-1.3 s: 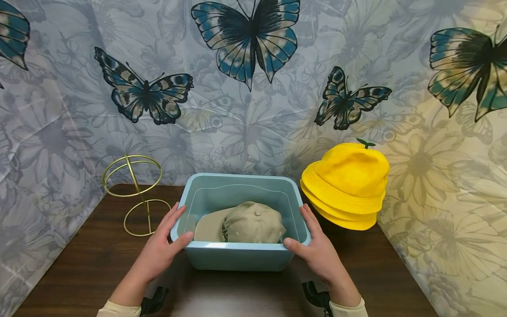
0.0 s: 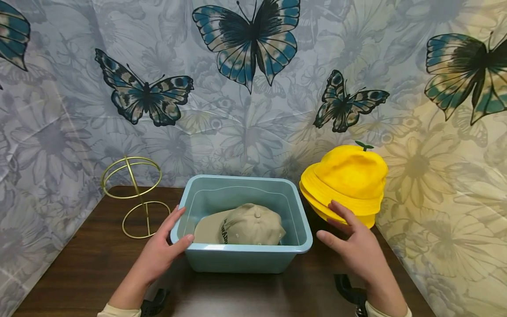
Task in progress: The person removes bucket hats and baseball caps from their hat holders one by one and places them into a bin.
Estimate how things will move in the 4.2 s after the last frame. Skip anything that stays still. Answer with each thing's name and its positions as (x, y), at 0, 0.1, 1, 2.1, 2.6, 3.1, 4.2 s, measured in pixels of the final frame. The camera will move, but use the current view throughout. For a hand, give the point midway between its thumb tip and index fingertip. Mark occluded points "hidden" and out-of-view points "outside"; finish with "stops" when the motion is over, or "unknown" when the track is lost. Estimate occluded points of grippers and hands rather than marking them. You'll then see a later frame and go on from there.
yellow bucket hat with green sprout: (346, 179) (346, 179) (346, 179) (346, 179) (346, 179) (346, 180) (357, 162)
right hand: (333, 214) (345, 210) (396, 147) (369, 153) (368, 155) (368, 158) (389, 134)

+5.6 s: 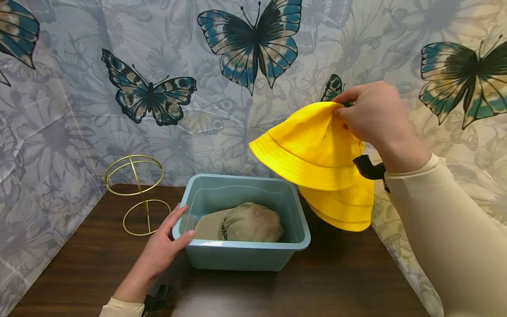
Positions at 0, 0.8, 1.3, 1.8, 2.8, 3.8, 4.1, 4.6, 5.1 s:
yellow bucket hat with green sprout: (311, 146) (253, 175) (240, 193) (241, 204) (237, 217) stops
right hand: (342, 107) (280, 140) (267, 162) (267, 175) (255, 194) (252, 197) (263, 195) (296, 203) (341, 219)

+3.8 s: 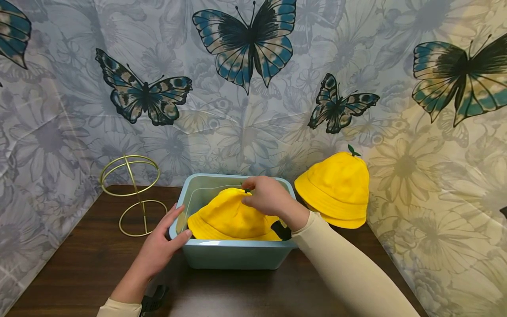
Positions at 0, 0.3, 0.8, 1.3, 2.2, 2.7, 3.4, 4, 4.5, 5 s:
right hand: (248, 196) (260, 194) (292, 202) (337, 216) (384, 169) (375, 151) (356, 152) (354, 156) (358, 160) (361, 156)

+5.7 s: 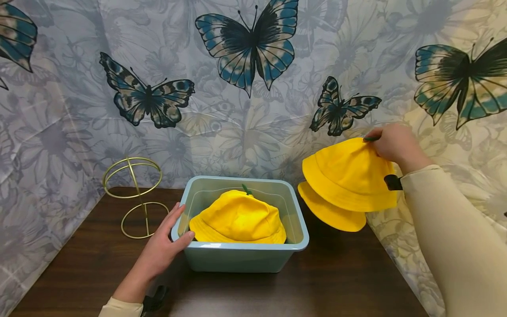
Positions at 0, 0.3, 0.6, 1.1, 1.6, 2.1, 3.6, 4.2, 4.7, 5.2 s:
yellow bucket hat with green sprout: (350, 174) (351, 168) (347, 164) (335, 160) (320, 159) (295, 164) (240, 190) (238, 199) (243, 197) (239, 207)
right hand: (377, 142) (379, 133) (375, 125) (362, 120) (343, 116) (320, 121) (261, 148) (260, 157) (266, 158) (257, 172)

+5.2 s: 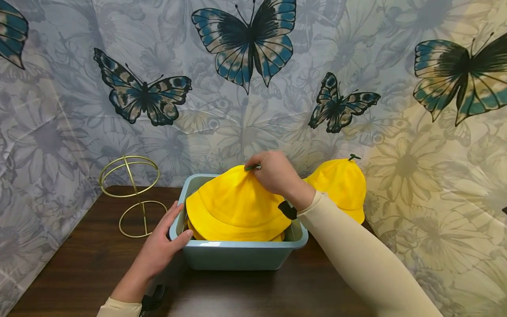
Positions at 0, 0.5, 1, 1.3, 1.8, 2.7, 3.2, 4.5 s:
yellow bucket hat with green sprout: (238, 205) (236, 210) (236, 211) (236, 212) (234, 216) (233, 217) (235, 215) (239, 214)
right hand: (255, 170) (250, 177) (249, 181) (248, 181) (242, 188) (246, 195) (247, 193) (358, 196)

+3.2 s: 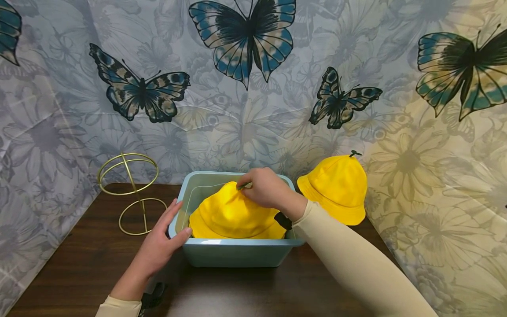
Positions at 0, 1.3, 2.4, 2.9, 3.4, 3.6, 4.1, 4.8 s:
right hand: (247, 191) (359, 193) (361, 147) (351, 154) (350, 161) (350, 161) (352, 160) (355, 156)

